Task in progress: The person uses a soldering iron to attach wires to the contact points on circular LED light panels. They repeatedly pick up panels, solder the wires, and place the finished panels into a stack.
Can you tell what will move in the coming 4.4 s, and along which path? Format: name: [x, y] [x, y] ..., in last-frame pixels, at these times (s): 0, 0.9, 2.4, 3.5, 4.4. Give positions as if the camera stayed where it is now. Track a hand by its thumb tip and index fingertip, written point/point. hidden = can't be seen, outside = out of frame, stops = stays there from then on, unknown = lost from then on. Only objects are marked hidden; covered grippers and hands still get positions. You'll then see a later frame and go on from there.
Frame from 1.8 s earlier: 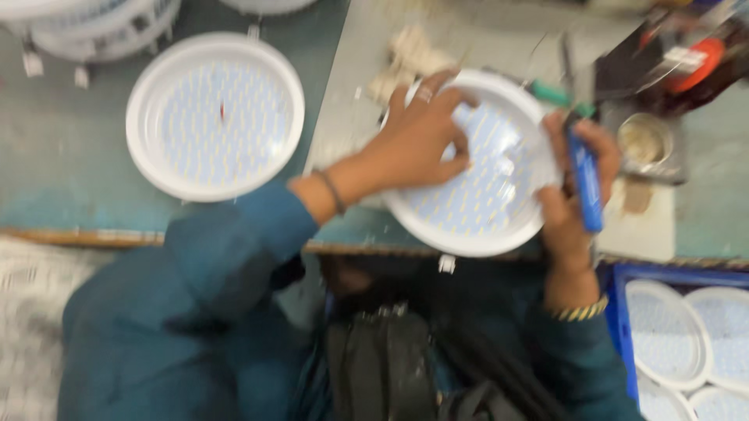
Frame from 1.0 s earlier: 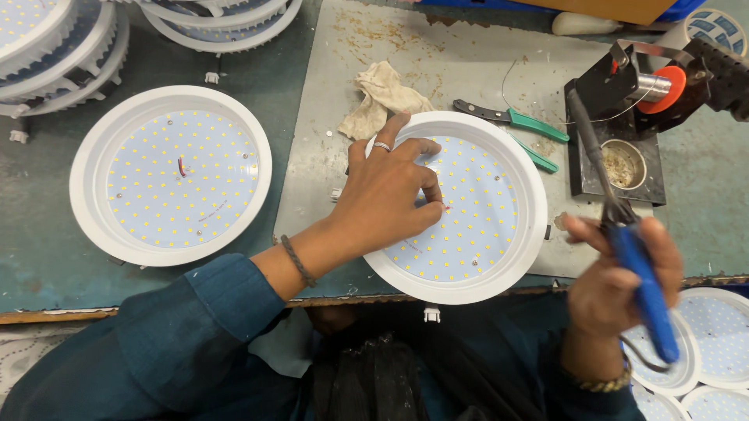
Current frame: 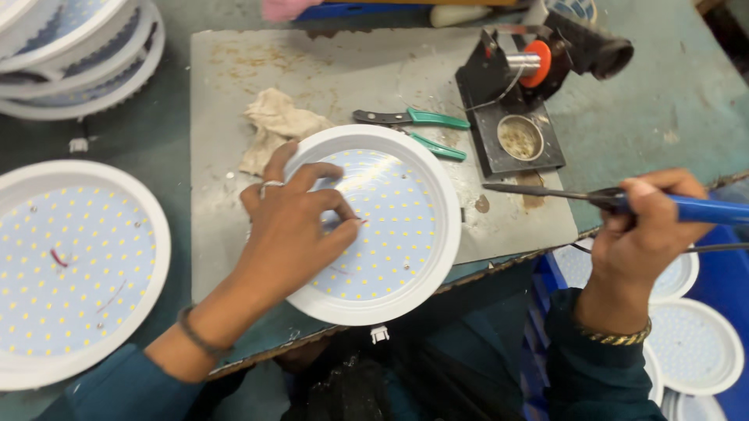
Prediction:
blue soldering iron: [626, 201] [571, 180] [485, 177] [500, 146] [426, 154]
round white LED panel: [360, 225] [330, 230] [382, 200] [370, 202] [370, 202]
left hand: [351, 232]/[345, 229] [359, 231]/[350, 226] [349, 223]/[343, 225] [337, 219]/[348, 198] [251, 269]/[250, 243]
right hand: [645, 187]/[638, 202] [553, 165]/[553, 169] [486, 158]/[485, 171] [526, 163]/[510, 134] [439, 173]/[424, 168]

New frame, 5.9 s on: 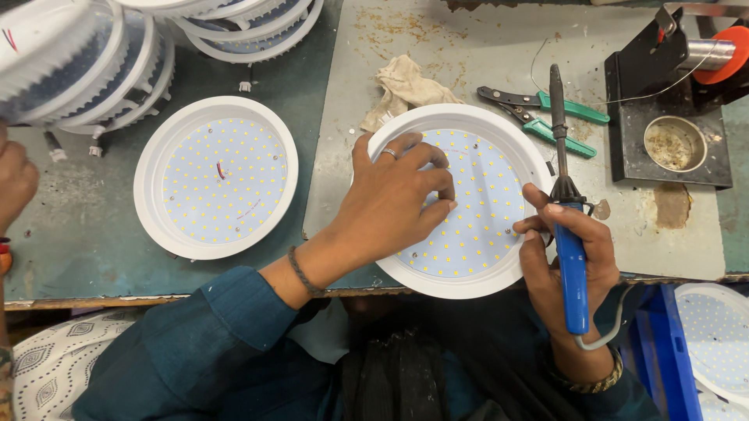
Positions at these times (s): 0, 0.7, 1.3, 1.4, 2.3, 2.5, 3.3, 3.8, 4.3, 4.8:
blue soldering iron: [566, 205] [567, 206] [602, 207] [634, 201] [619, 225] [618, 222] [614, 221] [616, 222] [613, 220] [631, 218]
round white LED panel: [454, 201] [465, 179] [471, 189] [473, 191] [471, 192] [471, 192] [467, 192] [463, 193] stops
left hand: [447, 209]/[441, 205] [437, 195]/[426, 197] [436, 199]/[435, 198] [436, 202]/[433, 202] [439, 194]/[439, 198] [441, 192]/[440, 196] [440, 196]/[438, 201] stops
right hand: [529, 235]/[554, 210] [526, 228]/[557, 209] [579, 227]/[616, 205] [610, 232]/[657, 198] [636, 218]/[621, 215] [630, 213]/[615, 211] [629, 214]/[611, 210] [637, 212]/[624, 211] [627, 209]/[613, 214] [659, 215]/[641, 212]

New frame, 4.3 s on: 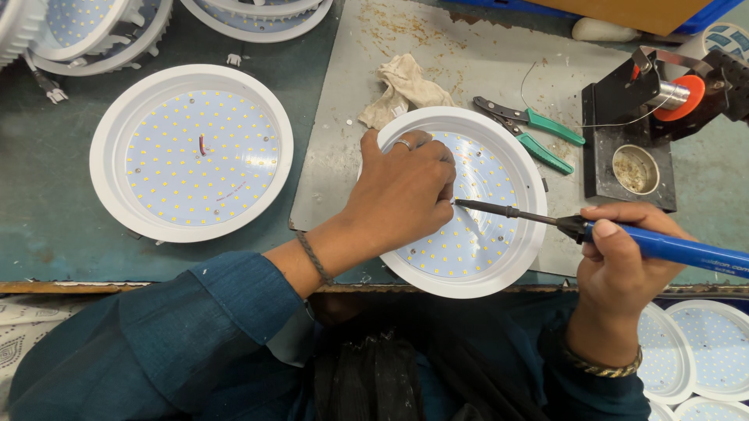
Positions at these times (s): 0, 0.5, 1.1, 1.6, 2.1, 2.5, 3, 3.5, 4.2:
blue soldering iron: [594, 232] [607, 231] [635, 214] [647, 218] [576, 230] [544, 212] stops
round white LED panel: [453, 202] [455, 201] [457, 204] [368, 105] outside outside stops
beige cloth rag: [403, 88] [403, 88] [403, 88] [403, 88] [403, 88] [403, 88] [410, 113] [436, 209] [387, 66]
left hand: [439, 202]/[435, 205] [439, 203]/[434, 206] [402, 136]/[383, 116] unknown
right hand: [608, 222]/[592, 227] [632, 228]/[614, 226] [661, 237]/[640, 221] [671, 242]/[646, 219] [573, 251]/[578, 223] [487, 255]/[541, 209] [497, 256]/[540, 206] stops

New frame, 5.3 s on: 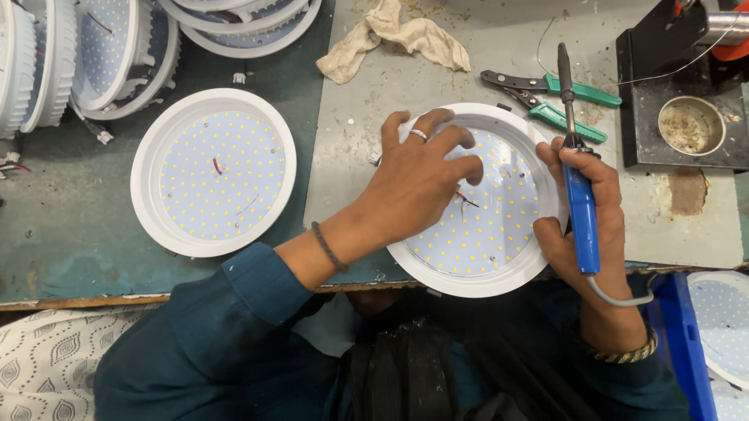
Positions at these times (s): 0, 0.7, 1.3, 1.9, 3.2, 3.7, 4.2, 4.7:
blue soldering iron: [576, 161] [567, 144] [557, 139] [590, 138] [627, 200] [634, 197] [625, 200] [632, 196]
round white LED panel: [472, 200] [474, 177] [479, 174] [493, 187] [493, 180] stops
left hand: [453, 185]/[470, 184] [458, 191]/[454, 188] [452, 191]/[447, 196] [460, 202]/[458, 201] [452, 190]/[449, 194] stops
right hand: [545, 217]/[565, 156] [543, 201]/[559, 144] [544, 200]/[551, 146] [562, 198]/[580, 130] [643, 185]/[641, 191] [651, 180]/[648, 188] [642, 185]/[640, 193] [645, 181]/[646, 185]

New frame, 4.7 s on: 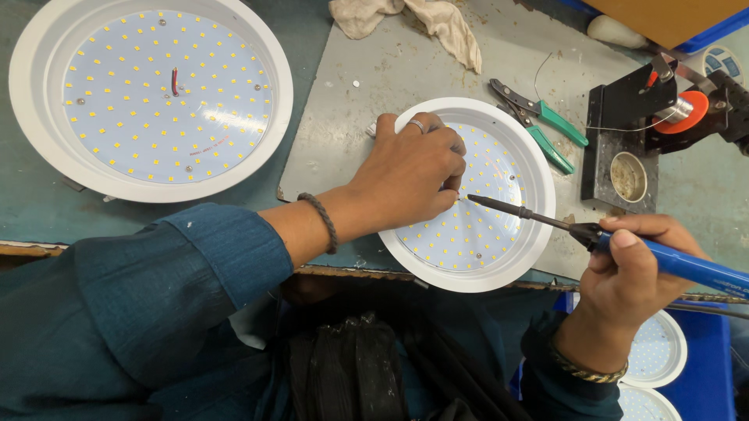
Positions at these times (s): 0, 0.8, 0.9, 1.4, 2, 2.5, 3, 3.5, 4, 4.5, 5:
blue soldering iron: [606, 241] [685, 266] [687, 268] [695, 261] [630, 241] [540, 220] [525, 211] [517, 204] [527, 189] [527, 192] [546, 206]
round white LED panel: [466, 195] [450, 195] [438, 180] [424, 153] [415, 217] [438, 211] [428, 214] [422, 213] [415, 206] stops
left hand: [448, 200]/[441, 198] [382, 280]/[383, 274] [345, 247]/[367, 229] [363, 193]/[312, 87] [394, 136]/[417, 97] [407, 216]/[429, 210] [411, 215]/[427, 219] [402, 221]/[410, 219] [404, 218]/[407, 215] [406, 217]/[402, 215] [401, 210]/[400, 208]
right hand: [625, 230]/[617, 234] [699, 255]/[687, 249] [698, 254]/[686, 250] [713, 249]/[690, 246] [671, 271]/[642, 247] [545, 255]/[550, 219] [523, 236]/[530, 203] [515, 227]/[524, 196] [528, 215]/[539, 177] [529, 216]/[540, 178] [555, 237]/[561, 196]

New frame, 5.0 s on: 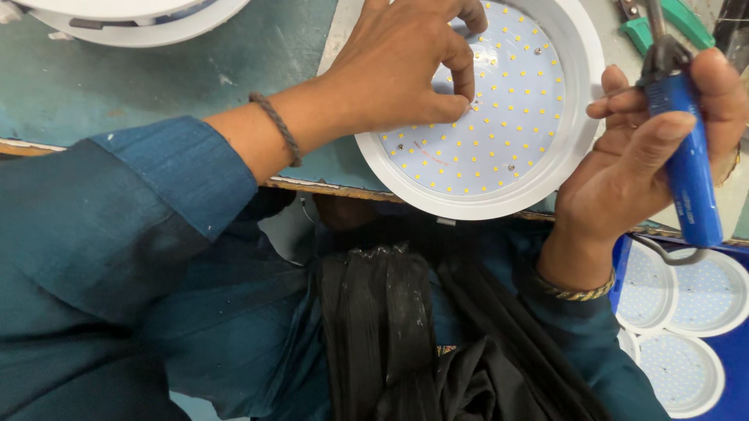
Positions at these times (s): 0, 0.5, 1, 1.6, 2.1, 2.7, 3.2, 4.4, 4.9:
blue soldering iron: [669, 94] [682, 102] [694, 97] [728, 112] [691, 150] [666, 149] [658, 142] [654, 127] [675, 124]
round white LED panel: [477, 99] [476, 100] [478, 101] [477, 94] [481, 92] [484, 86] stops
right hand: [675, 137]/[698, 79] [689, 138]/[689, 85] [706, 139]/[681, 96] [746, 156]/outside [741, 151]/[705, 147] [707, 143]/[683, 139] [688, 129]/[664, 129] [685, 112]/[669, 118] [717, 104]/[722, 98]

